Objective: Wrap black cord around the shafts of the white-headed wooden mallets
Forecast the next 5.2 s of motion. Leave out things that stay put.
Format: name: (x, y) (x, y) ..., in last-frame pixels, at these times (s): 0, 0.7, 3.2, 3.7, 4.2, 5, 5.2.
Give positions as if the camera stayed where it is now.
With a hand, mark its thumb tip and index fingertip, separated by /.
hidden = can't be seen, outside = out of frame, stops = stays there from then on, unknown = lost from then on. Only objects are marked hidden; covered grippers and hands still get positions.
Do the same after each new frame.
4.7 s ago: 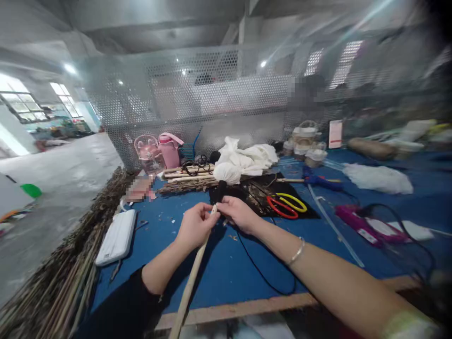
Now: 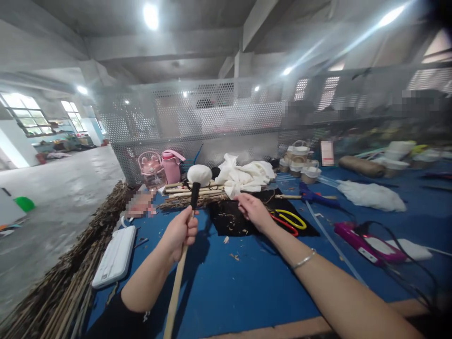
white-headed wooden mallet: (186, 241) (180, 235) (172, 239) (175, 231) (179, 223) (179, 247) (176, 243)
black cord: (256, 200) (202, 217) (210, 274) (206, 259) (204, 254) (249, 290) (249, 284)
left hand: (193, 206)/(197, 214) (184, 204)/(189, 212) (178, 202)/(178, 212) (181, 201)/(182, 211) (183, 202)/(186, 211) (191, 205)/(189, 218) (186, 203)/(187, 214)
right hand: (238, 197)/(233, 202) (242, 171)/(247, 164) unknown

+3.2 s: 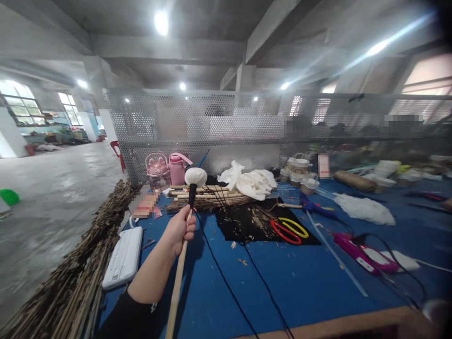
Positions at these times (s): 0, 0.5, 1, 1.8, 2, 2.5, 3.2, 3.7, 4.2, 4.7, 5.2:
white-headed wooden mallet: (185, 241) (189, 233) (192, 225) (194, 250) (191, 245) (210, 258) (221, 259) (225, 253) (223, 258) stops
black cord: (223, 277) (215, 262) (211, 257) (259, 294) (260, 289) (268, 303) (269, 299) (271, 291) (270, 295) stops
left hand: (191, 205)/(191, 214) (194, 204)/(196, 214) (195, 205)/(198, 214) (205, 209)/(203, 221) (201, 207)/(201, 218) (228, 223)/(225, 235) (229, 223)/(224, 229) (234, 222)/(227, 224) (232, 227)/(230, 233) (232, 230)/(225, 226) (235, 231)/(229, 230)

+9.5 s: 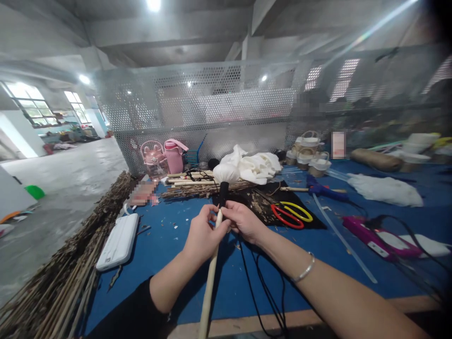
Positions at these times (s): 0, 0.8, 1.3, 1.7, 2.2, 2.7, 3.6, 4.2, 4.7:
white-headed wooden mallet: (215, 241) (213, 238) (212, 237) (205, 240) (210, 241) (207, 240) (213, 241) stops
black cord: (261, 282) (264, 280) (263, 278) (264, 282) (266, 283) (266, 284) (265, 287) (266, 288) (269, 291)

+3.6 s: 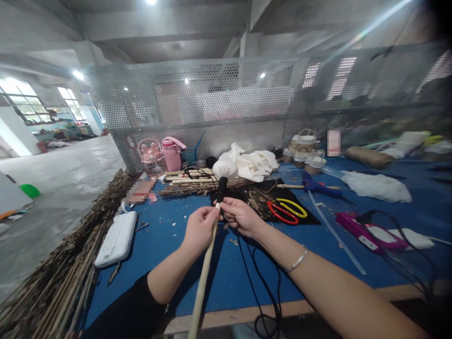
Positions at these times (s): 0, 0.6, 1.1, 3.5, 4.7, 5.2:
white-headed wooden mallet: (211, 237) (209, 239) (211, 239) (216, 258) (214, 254) (209, 257)
black cord: (261, 281) (262, 282) (265, 285) (275, 291) (269, 279) (268, 280)
left hand: (221, 208)/(221, 216) (222, 212)/(218, 214) (221, 209)/(219, 216) outside (226, 209)/(221, 212) (222, 210)/(219, 213)
right hand: (219, 203)/(220, 207) (217, 206)/(220, 211) (218, 206)/(223, 212) (222, 199)/(235, 203) (223, 204)/(222, 205) (220, 206)/(222, 208)

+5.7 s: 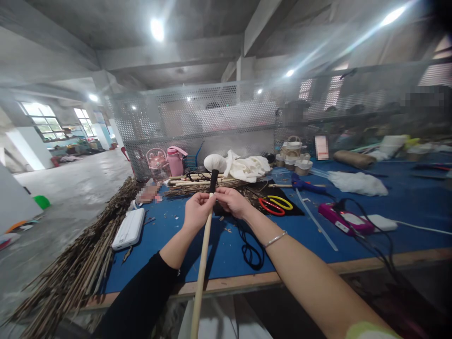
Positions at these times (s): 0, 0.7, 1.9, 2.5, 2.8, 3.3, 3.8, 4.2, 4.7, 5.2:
white-headed wooden mallet: (206, 235) (203, 237) (212, 243) (204, 243) (203, 243) (206, 244) (208, 245) (213, 245) stops
black cord: (251, 250) (251, 251) (247, 249) (245, 248) (245, 248) (244, 245) (243, 244) (241, 241) stops
left hand: (216, 196)/(212, 198) (218, 203)/(212, 205) (219, 204)/(214, 211) (217, 204)/(213, 212) (220, 207)/(207, 212) (217, 204)/(215, 211) (219, 206)/(212, 211) (218, 205)/(215, 211) (220, 207)/(211, 212) (218, 207)/(211, 216)
right hand: (213, 194)/(216, 197) (212, 198)/(214, 202) (211, 199)/(214, 203) (211, 200)/(215, 204) (210, 201)/(216, 204) (211, 199)/(215, 203) (210, 199)/(216, 204) (212, 200)/(217, 204) (211, 201)/(217, 205) (210, 204)/(218, 205)

